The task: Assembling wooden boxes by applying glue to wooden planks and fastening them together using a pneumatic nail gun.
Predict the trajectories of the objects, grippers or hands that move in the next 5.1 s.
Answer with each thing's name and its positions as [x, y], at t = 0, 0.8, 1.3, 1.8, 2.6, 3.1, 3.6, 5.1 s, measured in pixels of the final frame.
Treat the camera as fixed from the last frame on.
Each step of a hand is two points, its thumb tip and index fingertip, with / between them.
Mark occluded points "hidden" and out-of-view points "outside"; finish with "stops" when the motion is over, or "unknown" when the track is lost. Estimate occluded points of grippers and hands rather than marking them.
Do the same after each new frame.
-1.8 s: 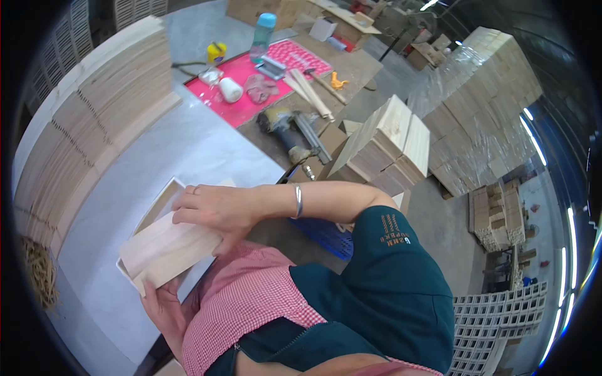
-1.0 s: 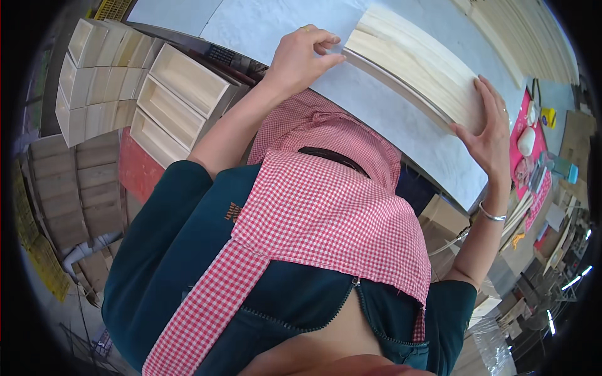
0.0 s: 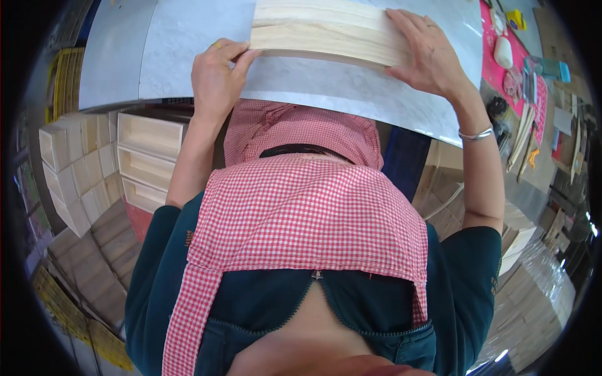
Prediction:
thin wooden panel: [327, 30] [336, 32] [344, 39] [306, 35] [307, 31] [314, 30] [309, 31] [313, 35]
wooden box frame: [322, 57] [339, 58] hidden hidden hidden hidden hidden hidden
pneumatic nail gun: [499, 118] [499, 118] [499, 118] [499, 118] [499, 118] [499, 118] [499, 118] [472, 101]
left hand: [255, 53]/[247, 46] [244, 56]/[235, 52] [326, 68]/[311, 49] [378, 84]/[378, 60] [378, 82]/[380, 57] [383, 81]/[385, 56] [387, 83]/[386, 59] [406, 63]/[403, 38]
right hand: [392, 53]/[386, 12] [417, 82]/[418, 81] [424, 65]/[423, 57] [411, 47]/[413, 43] [412, 96]/[413, 92] [411, 95]/[410, 91] [409, 53]/[412, 44] [458, 111]/[466, 114]

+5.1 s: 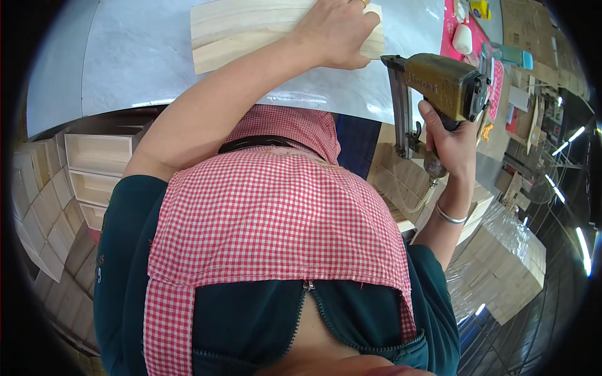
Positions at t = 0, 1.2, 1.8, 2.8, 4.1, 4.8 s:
thin wooden panel: [268, 26] [292, 26] stops
pneumatic nail gun: [435, 96] [456, 118] [468, 149] [453, 105] stops
strip of nails: hidden hidden hidden [481, 72] [483, 98] [434, 92]
left hand: [367, 55]/[365, 29] [413, 129]/[411, 121] [388, 148]/[384, 125] [381, 122]/[370, 139] [392, 111]/[384, 138] [392, 116]/[375, 130]
right hand: [420, 106]/[427, 108] [444, 120]/[437, 126] [474, 150]/[459, 149] [478, 81]/[476, 84] [478, 110]/[472, 108] [432, 111]/[426, 110]

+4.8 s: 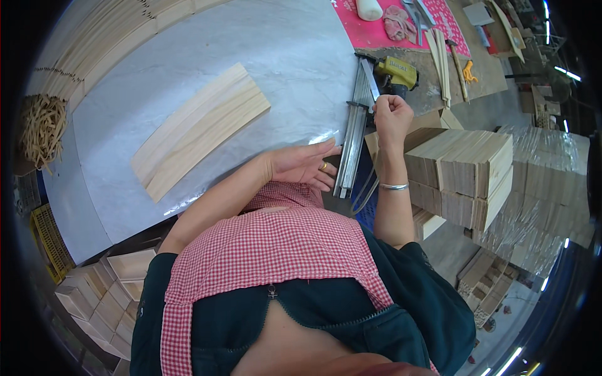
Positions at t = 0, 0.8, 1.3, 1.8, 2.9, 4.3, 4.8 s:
thin wooden panel: [199, 127] [199, 127] [199, 127] [199, 127] [179, 144] [186, 146] [199, 134]
pneumatic nail gun: [386, 85] [386, 85] [386, 85] [389, 90] [339, 103] [325, 70] [308, 64]
strip of nails: [371, 81] [363, 76] [361, 75] [360, 72] hidden hidden hidden
left hand: [331, 138]/[341, 153] [330, 141]/[343, 154] [331, 146]/[343, 153] [322, 195]/[329, 169] [240, 134]/[217, 105] [248, 126]/[223, 101] [263, 109]/[251, 77]
right hand: [381, 100]/[376, 103] [364, 94]/[370, 100] [352, 87]/[360, 82] [382, 96]/[384, 100] [336, 129]/[345, 123] [317, 89]/[330, 90] [302, 88]/[315, 83]

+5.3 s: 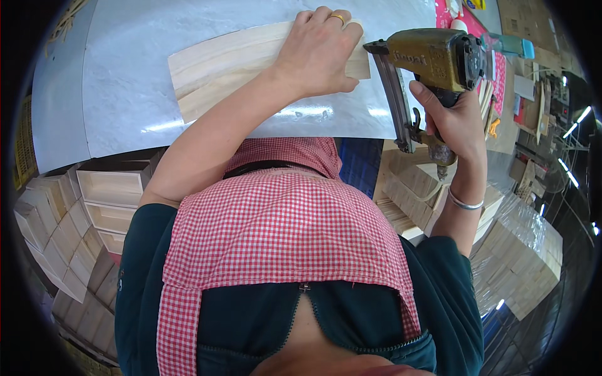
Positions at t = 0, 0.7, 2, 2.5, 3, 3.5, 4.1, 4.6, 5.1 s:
thin wooden panel: [259, 60] [256, 63] [284, 56] [295, 55] [291, 56] [310, 40] [315, 35] [264, 36] [216, 51]
wooden box frame: hidden hidden hidden hidden hidden [250, 65] [255, 62] [234, 72] [228, 77]
pneumatic nail gun: [428, 71] [434, 53] [419, 96] [416, 97] [421, 98] [391, 103] [384, 103] [361, 72] [361, 54]
left hand: [341, 70]/[342, 44] [342, 71]/[342, 35] [244, 93]/[232, 43] [261, 96]/[251, 37] [251, 105]/[246, 48] [265, 99]/[265, 37] [275, 94]/[277, 25] [244, 97]/[225, 34] [215, 97]/[178, 51]
right hand: [412, 87]/[419, 85] [419, 64]/[425, 70] [404, 119]/[412, 121] [392, 122]/[402, 120] [392, 121]/[403, 115] [358, 140]/[373, 127] [341, 144]/[359, 124] [302, 117]/[325, 99] [297, 92]/[321, 84]

